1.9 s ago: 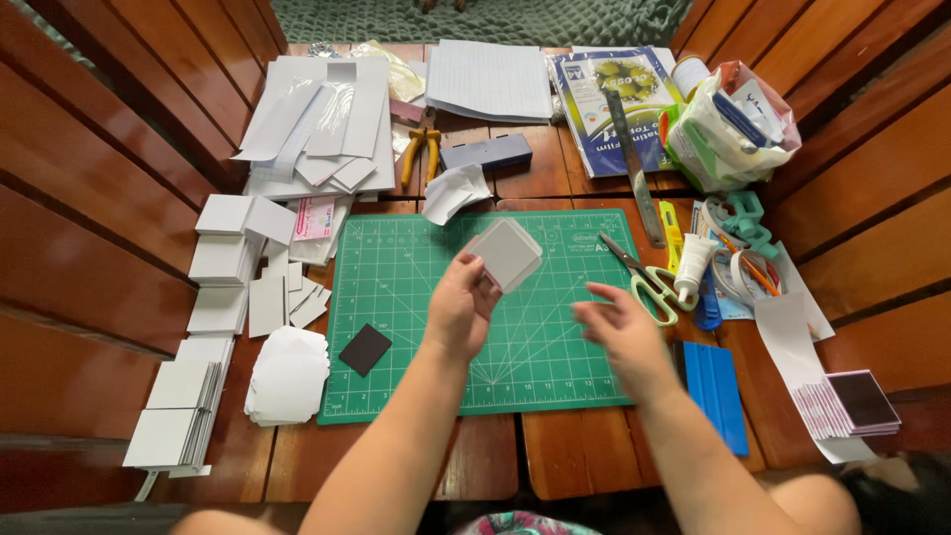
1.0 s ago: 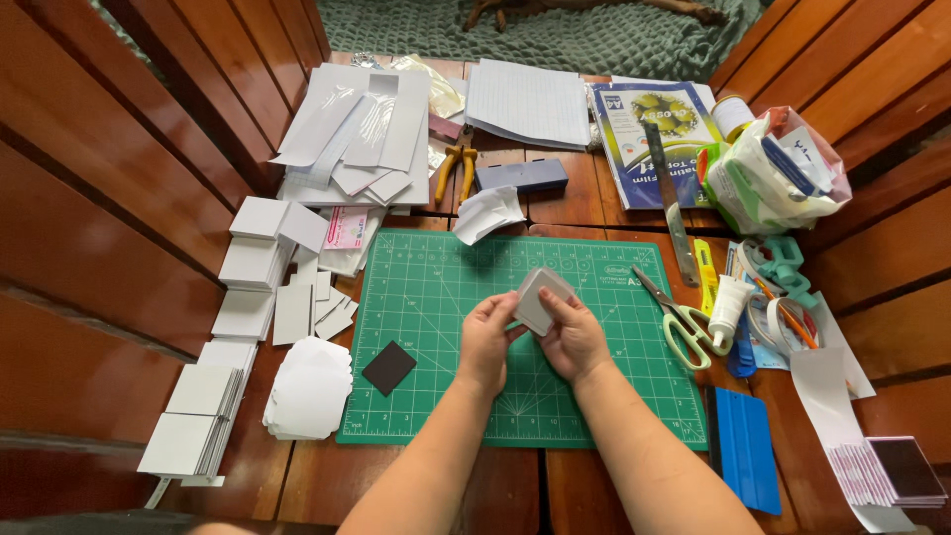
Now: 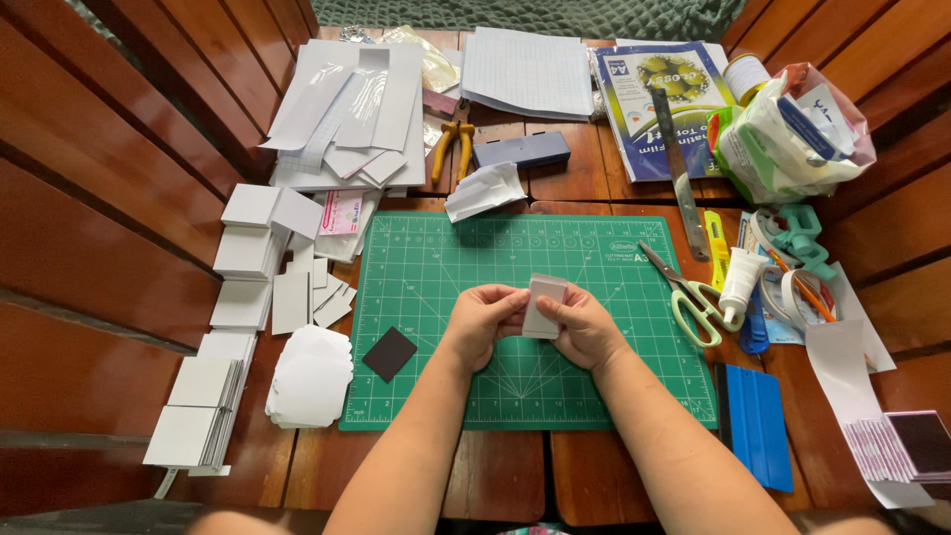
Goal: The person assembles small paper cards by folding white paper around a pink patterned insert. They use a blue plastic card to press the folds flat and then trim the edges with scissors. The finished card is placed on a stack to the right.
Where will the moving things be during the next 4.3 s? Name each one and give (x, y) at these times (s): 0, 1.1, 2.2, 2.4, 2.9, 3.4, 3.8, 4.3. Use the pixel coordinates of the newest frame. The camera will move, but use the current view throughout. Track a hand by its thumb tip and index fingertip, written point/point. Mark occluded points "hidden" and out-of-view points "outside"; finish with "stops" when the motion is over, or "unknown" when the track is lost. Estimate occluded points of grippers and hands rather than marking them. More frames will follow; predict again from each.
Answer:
small card with pink patterned photo wrap: (545, 306) (547, 305) (525, 310) (526, 311) (533, 304) stops
left hand: (532, 293)/(531, 296) (532, 294)/(533, 297) (511, 288)/(515, 290) (511, 291)/(513, 292) (509, 292)/(513, 310) (523, 305)/(510, 319) (513, 302)/(515, 304) (513, 290)/(509, 312)
right hand: (534, 300)/(538, 291) (539, 294)/(543, 287) (520, 310)/(521, 295) (519, 313)/(523, 300) (525, 302)/(528, 289) stops

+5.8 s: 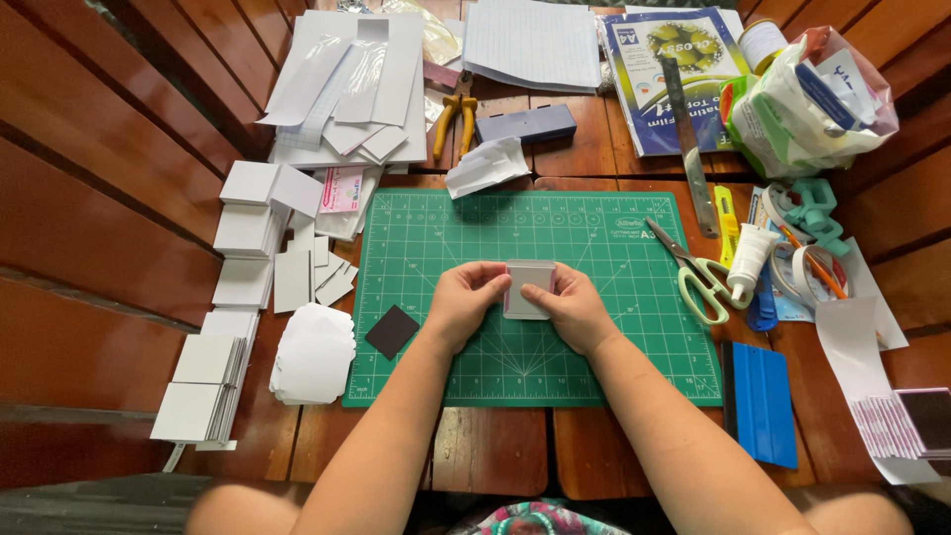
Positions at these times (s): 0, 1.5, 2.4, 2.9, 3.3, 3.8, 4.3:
small card with pink patterned photo wrap: (529, 290) (557, 286) (560, 285) (547, 290) (536, 297) (520, 282) (542, 285)
left hand: (514, 276)/(512, 270) (550, 299)/(547, 281) (554, 293)/(549, 284) (531, 265)/(530, 288) (523, 280)/(521, 283) (512, 277)/(502, 269) (519, 296)/(526, 281)
right hand: (521, 286)/(526, 277) (558, 277)/(558, 274) (561, 277)/(557, 277) (537, 283)/(537, 274) (523, 292)/(527, 281) (535, 292)/(541, 277) (562, 282)/(562, 267)

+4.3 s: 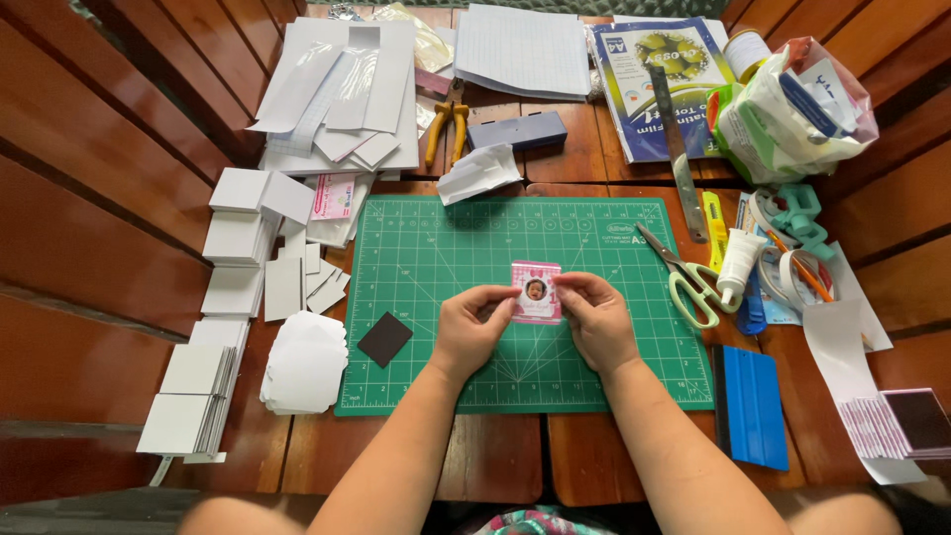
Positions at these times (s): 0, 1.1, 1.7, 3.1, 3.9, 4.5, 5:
left hand: (513, 303)/(519, 287) (484, 273)/(496, 272) (522, 279)/(519, 274) (518, 288)/(524, 285) (519, 286)/(520, 289) (523, 289)/(524, 291) (524, 290)/(521, 297)
right hand: (555, 288)/(555, 273) (552, 287)/(558, 271) (559, 281)/(556, 271) (533, 295)/(544, 290) (527, 305)/(536, 296) stops

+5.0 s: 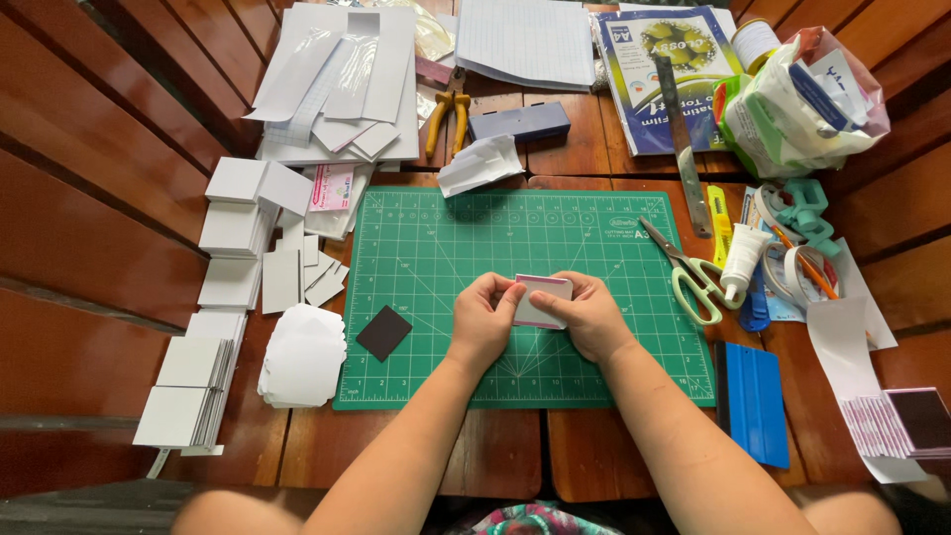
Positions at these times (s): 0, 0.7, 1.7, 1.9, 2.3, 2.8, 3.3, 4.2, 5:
small card with pink patterned photo wrap: (541, 300) (533, 304) (547, 295) (547, 290) (551, 291) (556, 286) (559, 288) (557, 288) (546, 301)
left hand: (524, 284)/(521, 291) (514, 279)/(522, 290) (530, 288)/(529, 309) (513, 275)/(524, 307) (527, 292)/(529, 315) (527, 297)/(527, 293) (536, 295)/(534, 293) (538, 302)/(535, 289) (520, 272)/(526, 272)
right hand: (529, 297)/(540, 290) (520, 303)/(529, 297) (532, 290)/(544, 285) (538, 285)/(548, 281) (539, 286)/(550, 283) (544, 289)/(557, 280) (551, 288)/(558, 278) (549, 287)/(555, 279) (533, 307)/(539, 296)

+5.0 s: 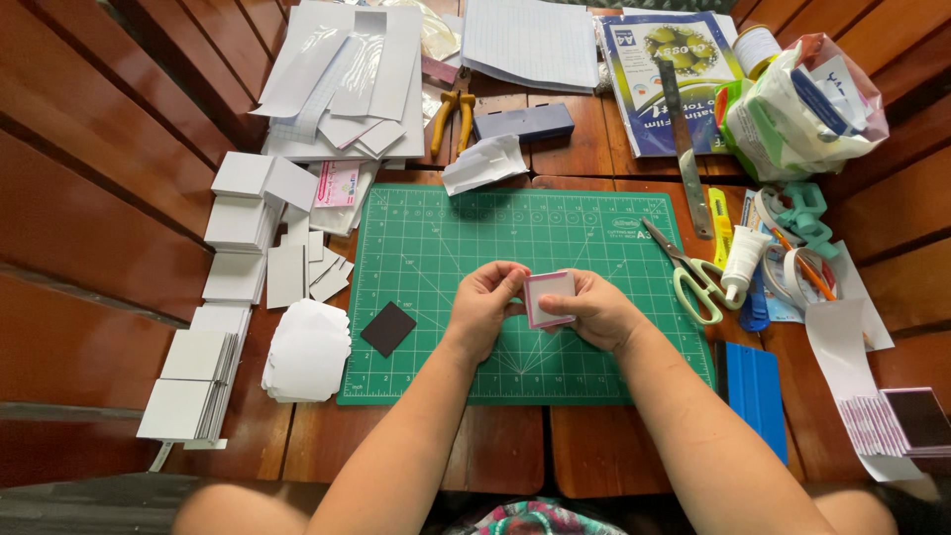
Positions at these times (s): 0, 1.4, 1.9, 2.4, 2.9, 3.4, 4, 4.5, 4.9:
small card with pink patterned photo wrap: (550, 299) (536, 290) (522, 310) (532, 331) (555, 329) (548, 327) (545, 325) (546, 329) (525, 308)
scissors with pale green handles: (687, 269) (678, 265) (678, 266) (689, 278) (663, 279) (587, 272) (587, 259) (581, 262) (617, 273)
left hand: (524, 269)/(530, 269) (533, 249)/(545, 261) (538, 266)/(548, 279) (548, 293)/(558, 298) (562, 284)/(568, 306) (552, 284)/(552, 288) (548, 282)/(548, 289) (550, 287)/(551, 293) (523, 268)/(536, 261)
right hand: (537, 304)/(543, 294) (699, 298)/(696, 267) (698, 293)/(698, 263) (694, 301)/(698, 261) (612, 311)/(637, 256) (566, 298)/(578, 256) (558, 295)/(563, 250) (557, 302)/(562, 254) (591, 307)/(604, 255)

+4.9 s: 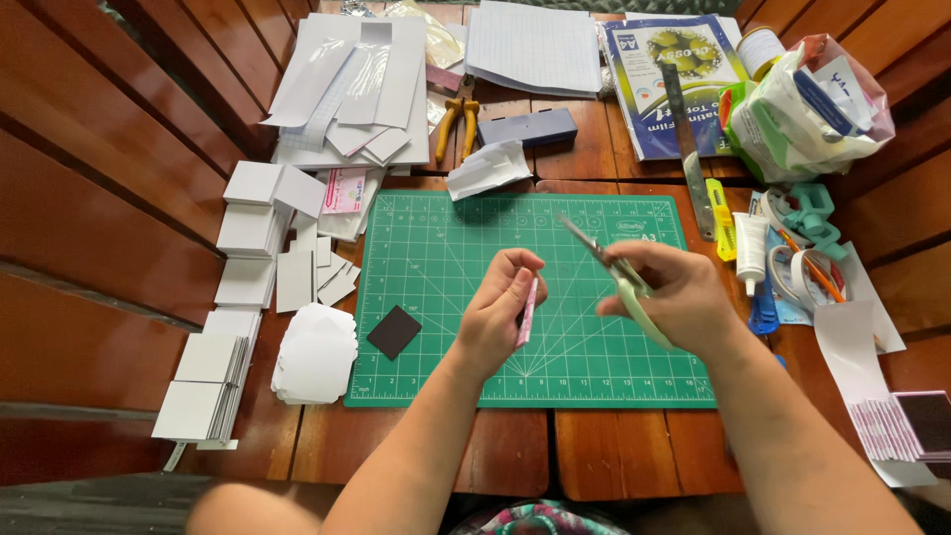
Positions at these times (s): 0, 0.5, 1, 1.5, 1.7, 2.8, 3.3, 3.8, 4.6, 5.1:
small card with pink patterned photo wrap: (528, 311) (515, 319) (513, 320) (513, 325) stops
scissors with pale green handles: (618, 275) (607, 306) (603, 310) (605, 313) (605, 314) (605, 313) (605, 315) (605, 314) (604, 313) (709, 252)
left hand: (525, 270)/(538, 264) (519, 276)/(543, 236) (520, 279)/(548, 243) (522, 282)/(553, 251) (522, 283)/(555, 250) (522, 284)/(555, 252) (522, 281)/(559, 259) (523, 279)/(559, 259) (519, 280)/(556, 260) (513, 278)/(543, 249)
right hand: (593, 309)/(605, 257) (596, 357)/(599, 293) (597, 358)/(595, 300) (598, 366)/(597, 304) (600, 365)/(596, 304) (605, 360)/(595, 302) (610, 366)/(597, 311) (610, 361)/(598, 305) (610, 359)/(601, 308) (684, 267)/(705, 243)

